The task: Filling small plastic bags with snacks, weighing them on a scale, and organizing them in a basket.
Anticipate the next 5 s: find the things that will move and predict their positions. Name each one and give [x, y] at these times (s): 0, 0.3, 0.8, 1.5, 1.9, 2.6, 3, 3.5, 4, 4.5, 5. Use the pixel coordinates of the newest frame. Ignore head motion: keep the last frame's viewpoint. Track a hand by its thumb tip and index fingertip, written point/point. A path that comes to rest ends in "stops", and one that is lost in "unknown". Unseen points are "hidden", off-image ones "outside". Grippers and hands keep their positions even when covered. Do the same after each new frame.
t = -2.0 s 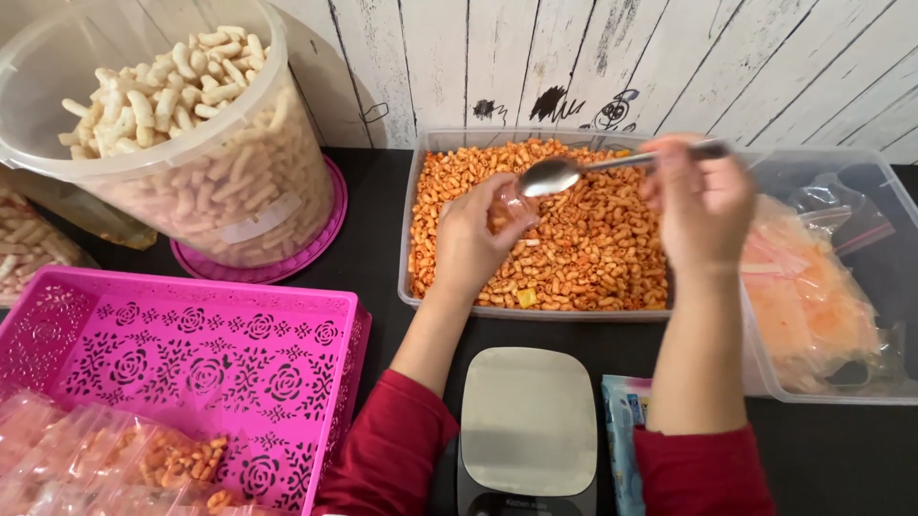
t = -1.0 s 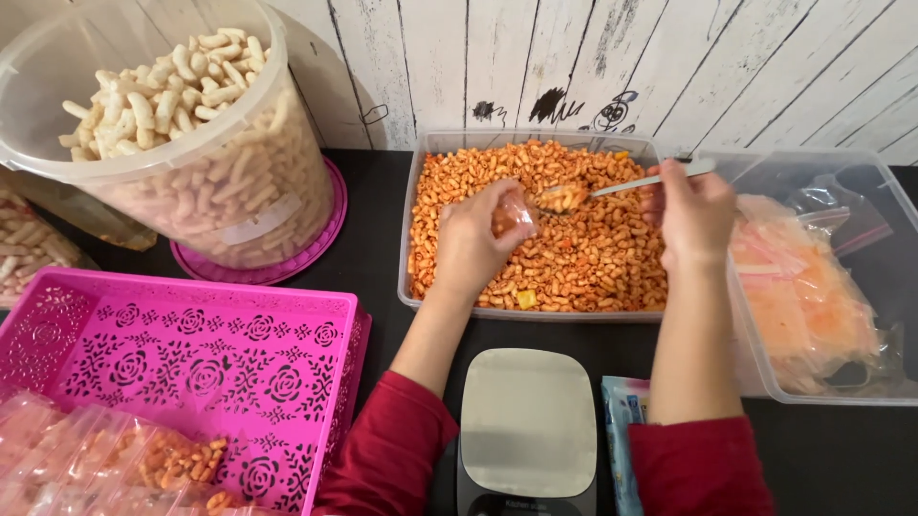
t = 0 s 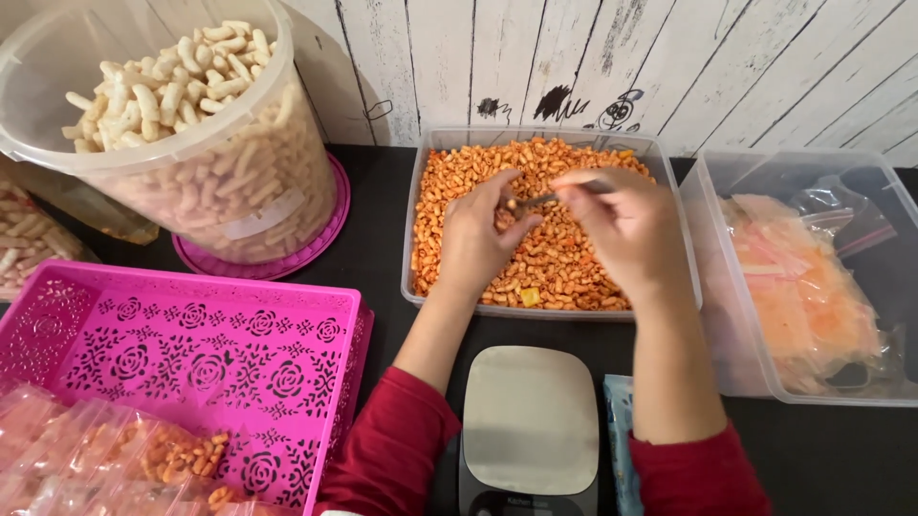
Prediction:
metal spoon: [554, 196] [572, 190] [633, 210] [578, 276] stops
small clear zip bag: [511, 211] [512, 211] [513, 225] [542, 377] [518, 413] [518, 413] [516, 414] [284, 473] [182, 463] [190, 483] [190, 483]
left hand: [543, 221]/[519, 174] [543, 218]/[517, 168] [498, 192]/[508, 155] [564, 344]/[555, 321] [510, 393]/[481, 342] [497, 369]/[495, 339] [511, 399]/[504, 358] [273, 484]/[279, 471] [158, 470]/[144, 453] [175, 452]/[141, 436] [533, 436]/[527, 408]
right hand: [567, 179]/[558, 180] [602, 176]/[593, 176] [617, 208]/[615, 199] [576, 354]/[574, 336] [568, 395]/[585, 358] [576, 384]/[580, 359] [527, 374]/[529, 333] [307, 428]/[296, 397] [208, 441]/[208, 424] [239, 405]/[233, 365] [591, 369]/[590, 336]

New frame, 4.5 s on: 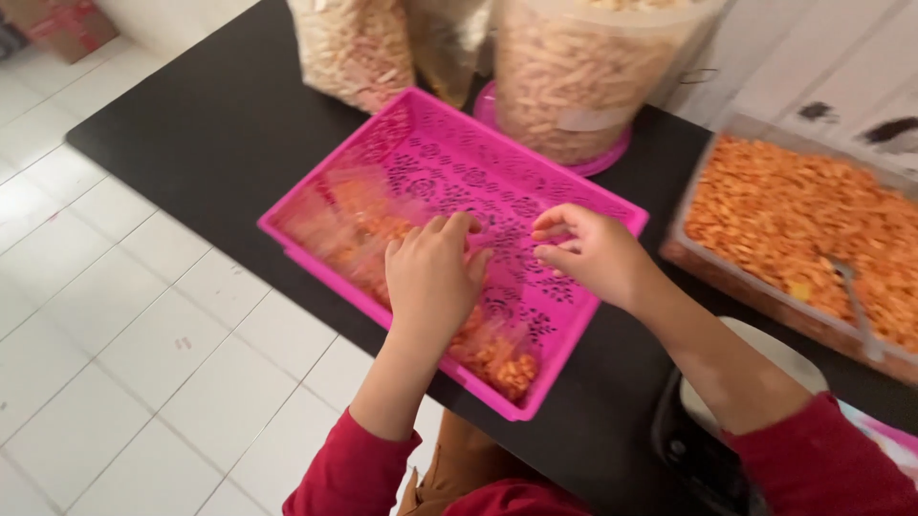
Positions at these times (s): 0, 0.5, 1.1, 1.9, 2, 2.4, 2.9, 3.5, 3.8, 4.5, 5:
small clear zip bag: hidden hidden hidden hidden hidden hidden hidden outside outside outside [870, 208]
left hand: [484, 259]/[473, 235] [825, 391]/[832, 365] outside outside outside outside outside outside outside [916, 250]/outside [860, 218]/[844, 209]
right hand: [540, 250]/[538, 221] [905, 368]/[904, 342] outside outside outside outside outside outside outside outside outside/[910, 199]

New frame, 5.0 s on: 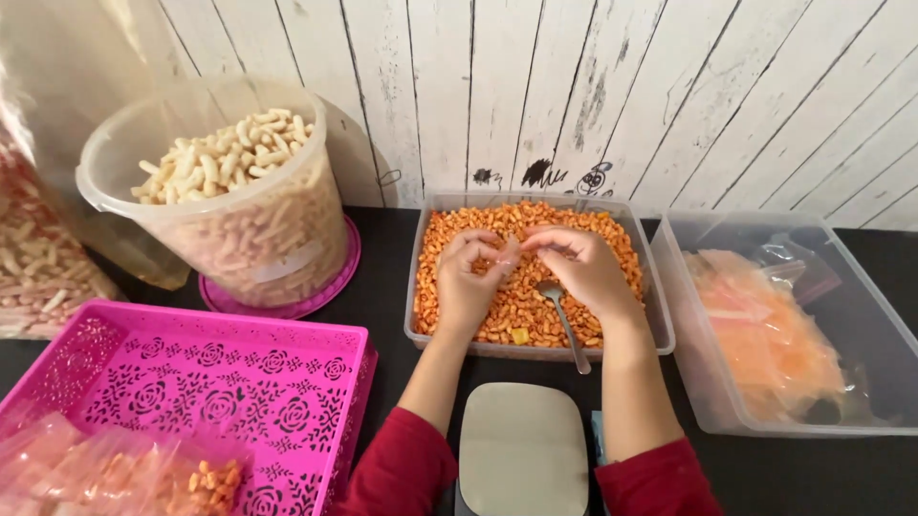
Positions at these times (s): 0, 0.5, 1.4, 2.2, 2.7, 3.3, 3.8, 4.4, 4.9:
metal spoon: [565, 325] [565, 325] [547, 323] [574, 252] [602, 242] [547, 242] [575, 257] [600, 240] [580, 230]
left hand: [518, 260]/[504, 258] [548, 302]/[529, 218] [530, 259]/[501, 219] [538, 270]/[506, 221] [543, 278]/[511, 225] [544, 273]/[516, 225] [534, 264]/[506, 221] [539, 268]/[509, 227] [544, 275]/[516, 226]
right hand: [541, 253]/[522, 245] [537, 259]/[518, 247] [559, 318]/[545, 305] [580, 235]/[574, 248] [627, 225]/[619, 237] [549, 232]/[547, 240] [583, 239]/[580, 251] [621, 222]/[612, 234] [593, 208]/[584, 224]

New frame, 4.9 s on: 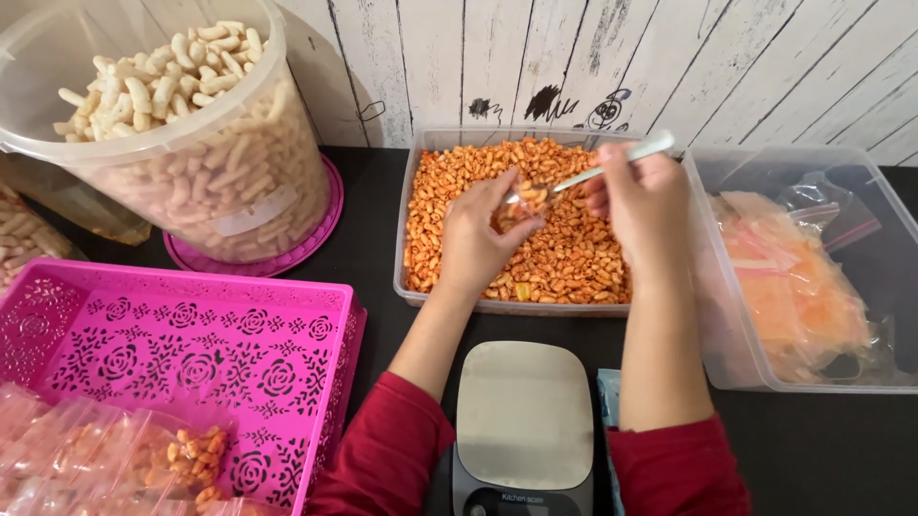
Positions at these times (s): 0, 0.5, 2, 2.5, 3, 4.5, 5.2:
metal spoon: [591, 173] [604, 158] [566, 281] stops
small clear zip bag: [516, 208] [509, 203] [528, 407] [528, 407] [515, 406] [213, 447] [213, 447]
left hand: [547, 227]/[516, 171] [535, 212]/[508, 164] [498, 369]/[480, 334] [493, 362]/[484, 340] [507, 379]/[503, 367] [348, 379]/[331, 359] [762, 281]/[771, 288]
right hand: [609, 146]/[596, 166] [627, 137]/[616, 148] [556, 379]/[573, 342] [576, 369]/[576, 348] [535, 380]/[535, 346] [397, 360]/[401, 337] [808, 335]/[794, 283]

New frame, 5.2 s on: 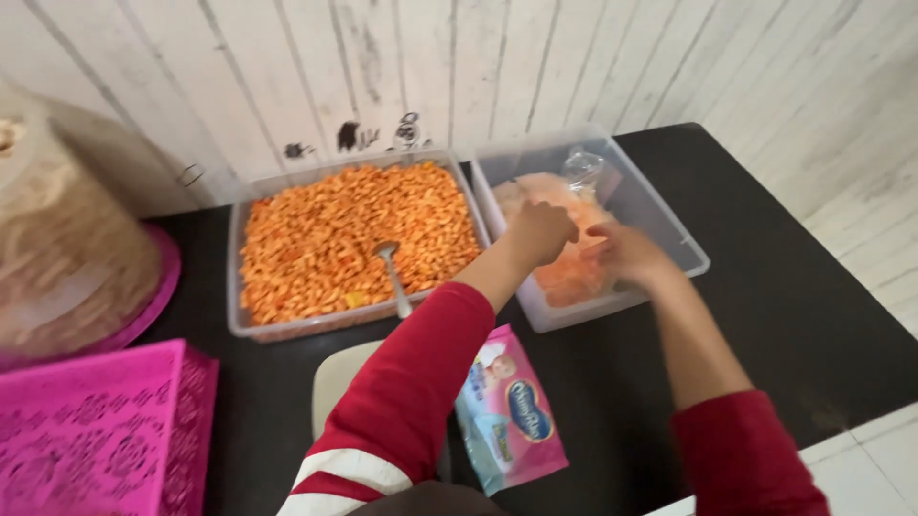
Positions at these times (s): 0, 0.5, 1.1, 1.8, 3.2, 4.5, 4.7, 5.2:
metal spoon: [396, 278] [396, 278] [396, 278] [396, 278] [396, 278] [410, 191] [394, 207] [426, 182]
small clear zip bag: hidden hidden [557, 200] [461, 193] [328, 231] [301, 225] [301, 225] [309, 226]
left hand: [564, 236]/[573, 240] [545, 223]/[563, 215] [562, 212]/[564, 195] [459, 189]/[452, 179] [369, 255]/[313, 180] [335, 224]/[301, 194] [338, 225]/[302, 195] [342, 228]/[307, 197]
right hand: [605, 268]/[588, 232] [592, 266]/[579, 255] [585, 252]/[571, 233] [493, 215]/[495, 180] [341, 223]/[324, 215] [411, 175]/[412, 187] [388, 198]/[389, 209] [433, 166]/[425, 175]

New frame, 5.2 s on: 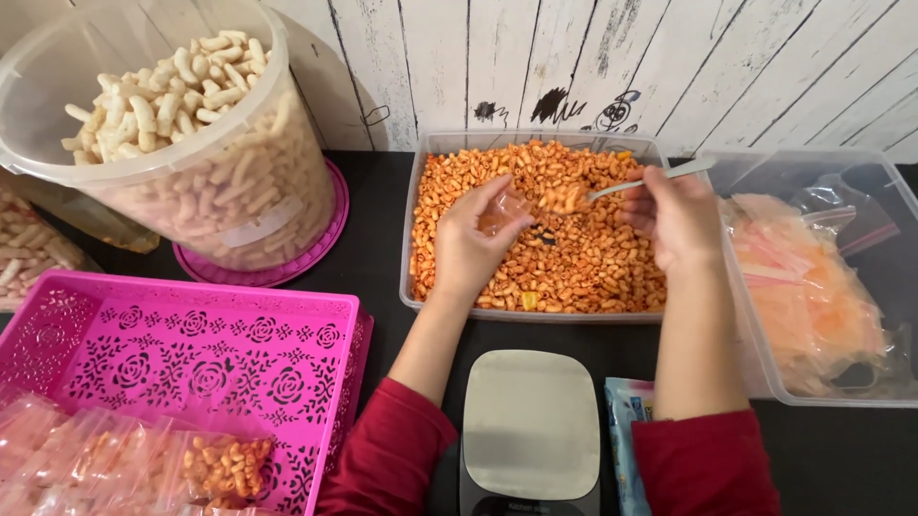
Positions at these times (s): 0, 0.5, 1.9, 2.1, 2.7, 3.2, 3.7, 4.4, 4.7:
metal spoon: [631, 183] [561, 197] [615, 175] [591, 180] [602, 217] [578, 291] stops
small clear zip bag: [503, 212] [516, 218] [516, 215] [516, 217] [499, 227] [525, 273] [543, 392] [532, 418] [532, 418]
left hand: [539, 223]/[512, 179] [550, 235]/[521, 175] [548, 232]/[513, 172] [547, 231]/[512, 172] [497, 196]/[507, 159] [544, 241]/[543, 215] [547, 372]/[541, 347] [491, 373]/[480, 352] [501, 370]/[496, 347]
right hand: [650, 168]/[634, 175] [554, 194]/[548, 199] [638, 155]/[624, 165] [599, 170]/[587, 175] [591, 204]/[588, 213] [552, 344]/[562, 283] [575, 357]/[574, 346] [600, 386]/[598, 358] [600, 386]/[596, 362]

